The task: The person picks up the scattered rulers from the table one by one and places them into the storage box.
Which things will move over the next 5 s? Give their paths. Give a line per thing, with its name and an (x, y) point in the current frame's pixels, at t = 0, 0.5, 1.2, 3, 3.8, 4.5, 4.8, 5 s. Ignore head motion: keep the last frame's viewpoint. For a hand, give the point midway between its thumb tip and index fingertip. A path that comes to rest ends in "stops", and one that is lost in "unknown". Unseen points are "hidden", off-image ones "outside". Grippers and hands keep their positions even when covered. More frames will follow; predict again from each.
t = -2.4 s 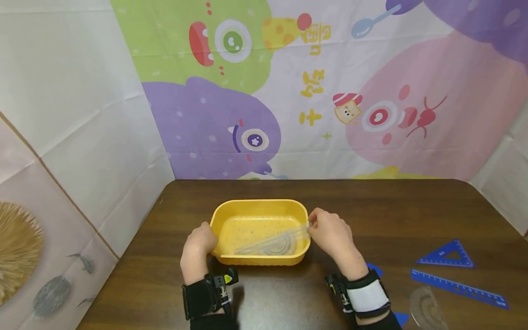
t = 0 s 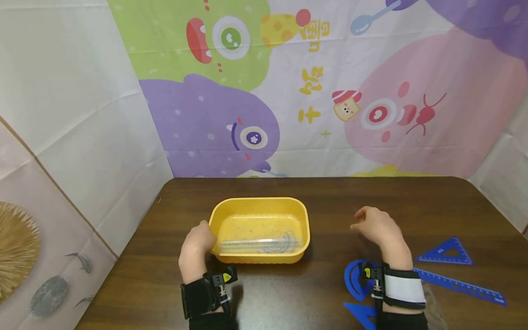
small blue triangle ruler: (448, 254) (448, 254) (448, 254) (437, 248) (423, 243) (411, 238) (409, 234) (406, 232)
right hand: (346, 219) (381, 217) (409, 227) (429, 245) unknown

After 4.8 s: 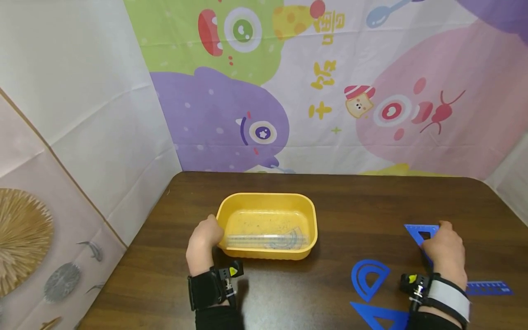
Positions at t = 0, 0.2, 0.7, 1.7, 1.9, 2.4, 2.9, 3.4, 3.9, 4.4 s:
small blue triangle ruler: (423, 235) (420, 232) (416, 230) (405, 221) (404, 221) (393, 218) (380, 213) (372, 209) (366, 205) (361, 202)
right hand: (422, 230) (421, 228) (416, 229) (401, 218) (398, 217) (387, 215) (375, 210) (368, 205) (365, 204) (360, 204)

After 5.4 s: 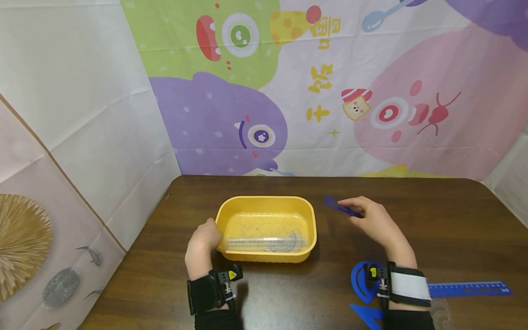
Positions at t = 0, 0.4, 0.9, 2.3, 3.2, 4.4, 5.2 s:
small blue triangle ruler: (341, 206) (332, 209) (322, 215) (309, 227) (307, 234) (292, 228) (286, 232)
right hand: (338, 208) (329, 211) (321, 218) (312, 226) (311, 230) (303, 218) (302, 223)

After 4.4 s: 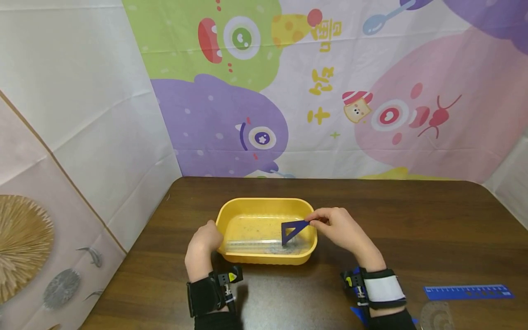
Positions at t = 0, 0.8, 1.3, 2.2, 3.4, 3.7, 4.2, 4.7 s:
right hand: (303, 219) (302, 224) (305, 220) (355, 213) (410, 225) (418, 228) (436, 237) (438, 241)

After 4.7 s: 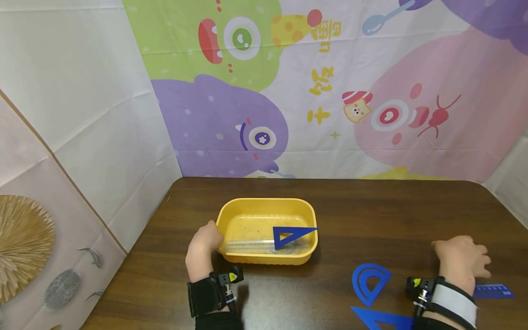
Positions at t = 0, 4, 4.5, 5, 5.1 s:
blue straight ruler: (483, 291) hidden (440, 264) stops

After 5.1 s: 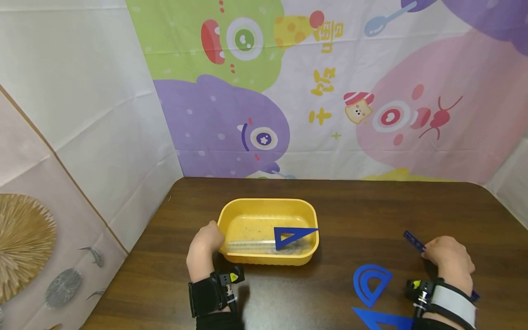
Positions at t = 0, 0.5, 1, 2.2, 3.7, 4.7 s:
blue straight ruler: (441, 265) (437, 254) (437, 234) (417, 220) (392, 211) (376, 206)
right hand: (416, 248) (419, 239) (423, 226) (416, 203) (396, 196) (390, 186)

